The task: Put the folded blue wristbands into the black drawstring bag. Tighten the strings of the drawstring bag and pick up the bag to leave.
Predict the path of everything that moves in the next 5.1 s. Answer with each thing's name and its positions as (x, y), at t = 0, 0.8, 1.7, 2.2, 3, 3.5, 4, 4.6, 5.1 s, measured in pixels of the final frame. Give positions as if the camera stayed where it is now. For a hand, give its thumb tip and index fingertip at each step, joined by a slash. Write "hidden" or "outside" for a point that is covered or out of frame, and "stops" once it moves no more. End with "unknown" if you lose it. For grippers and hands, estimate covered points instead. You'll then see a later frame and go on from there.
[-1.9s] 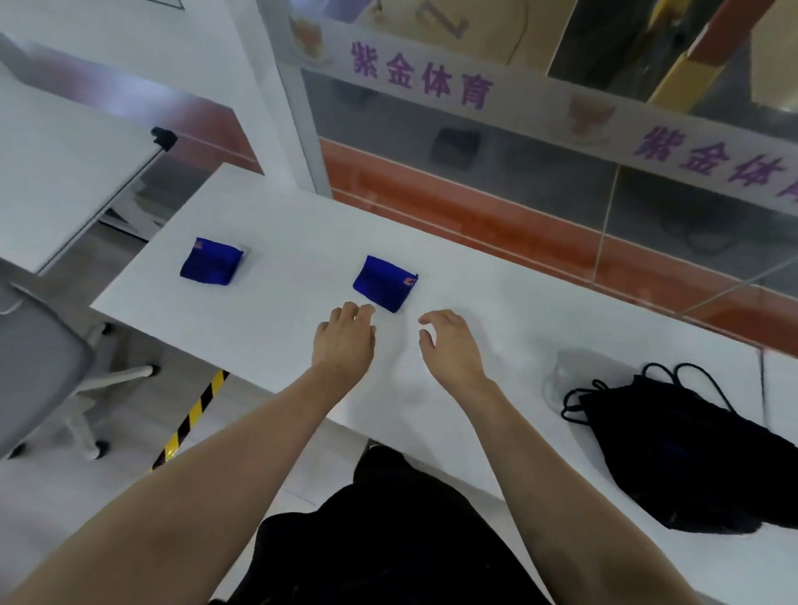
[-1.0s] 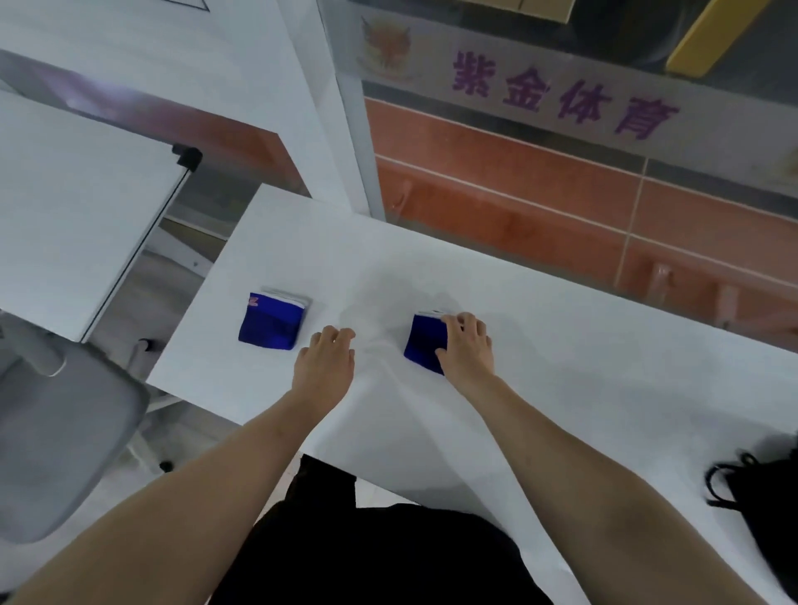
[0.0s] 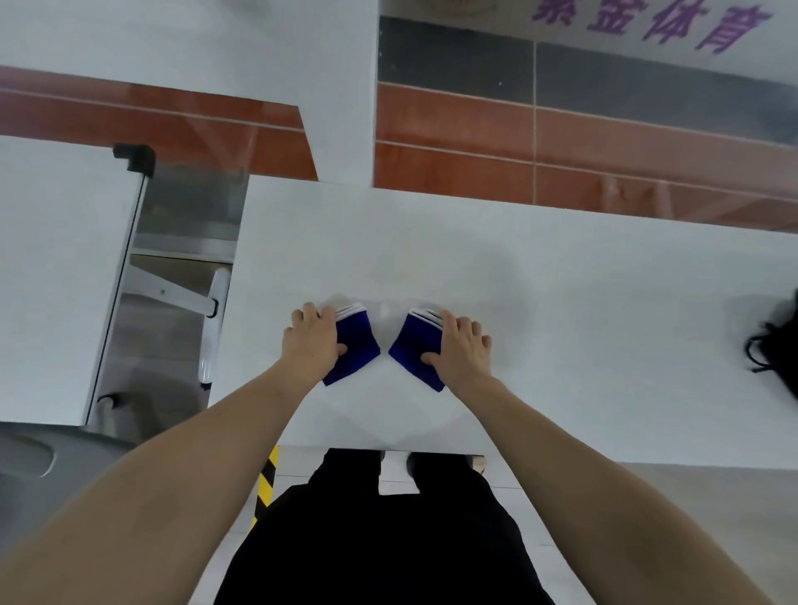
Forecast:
folded blue wristbands: (349, 343) (557, 373) outside outside outside outside outside outside outside
folded blue wristbands: (421, 348) (609, 399) outside outside outside outside outside outside outside
black drawstring bag: (781, 349) (781, 349) (781, 349) (781, 349) (781, 349) (781, 349) (781, 349) (794, 367) outside
left hand: (343, 345)/(324, 320) (552, 362)/(546, 340) outside outside outside outside outside outside outside
right hand: (424, 355)/(445, 316) (627, 410)/(627, 400) outside outside outside outside outside outside outside

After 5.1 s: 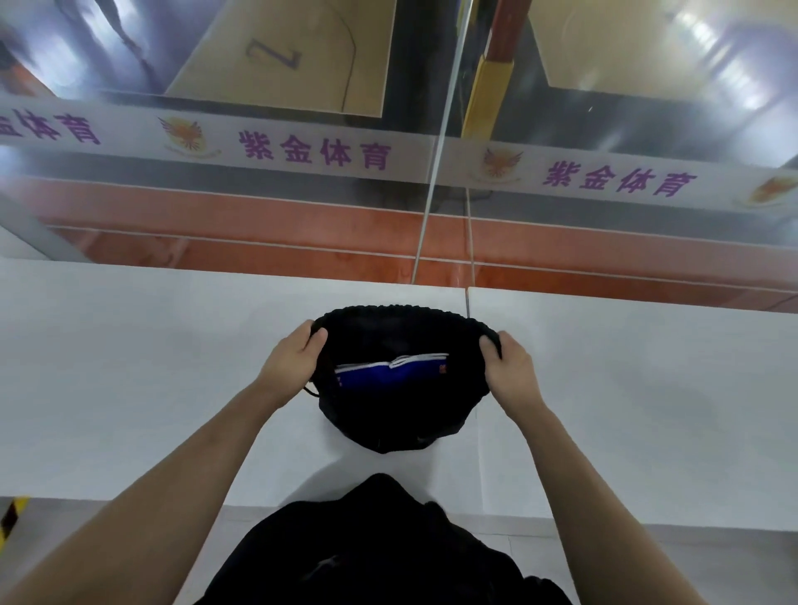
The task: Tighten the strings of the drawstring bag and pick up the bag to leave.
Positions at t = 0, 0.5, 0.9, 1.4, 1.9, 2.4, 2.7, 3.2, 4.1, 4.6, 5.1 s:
folded blue wristbands: (363, 374) (365, 338) hidden hidden hidden hidden hidden hidden hidden hidden hidden
folded blue wristbands: (419, 367) (416, 337) hidden hidden hidden hidden hidden hidden hidden hidden hidden
black drawstring bag: (399, 378) (400, 331) (387, 356) (373, 355) (375, 355) (374, 347) (371, 350) (373, 350) (367, 344) (354, 355) (310, 385)
left hand: (321, 328)/(326, 342) (295, 267)/(316, 263) (257, 274)/(270, 307) (242, 280)/(253, 282) (307, 323)/(296, 329) (289, 287)/(296, 320) (288, 296)/(302, 321) (261, 285)/(252, 307) (293, 325)/(287, 316) (271, 339)/(273, 333) (204, 375)/(205, 366)
right hand: (487, 337)/(487, 357) (514, 277)/(497, 287) (500, 297)/(501, 327) (478, 320)/(485, 340) (450, 330)/(461, 341) (458, 338)/(462, 346) (452, 306)/(448, 321) (474, 295)/(470, 316) (413, 298)/(417, 284) (343, 314)/(354, 281) (284, 348)/(277, 319)

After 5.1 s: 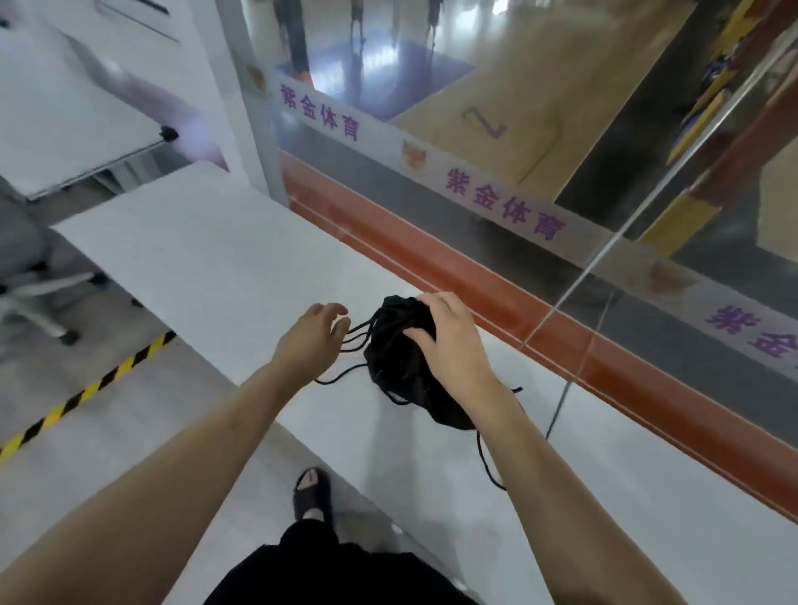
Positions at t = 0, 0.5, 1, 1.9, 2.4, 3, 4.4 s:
black drawstring bag: (414, 364) (123, 444) outside hidden hidden hidden hidden
left hand: (344, 318)/(344, 313) (14, 425)/(43, 430) outside unknown
right hand: (410, 328)/(416, 305) (98, 375)/(90, 334) outside unknown

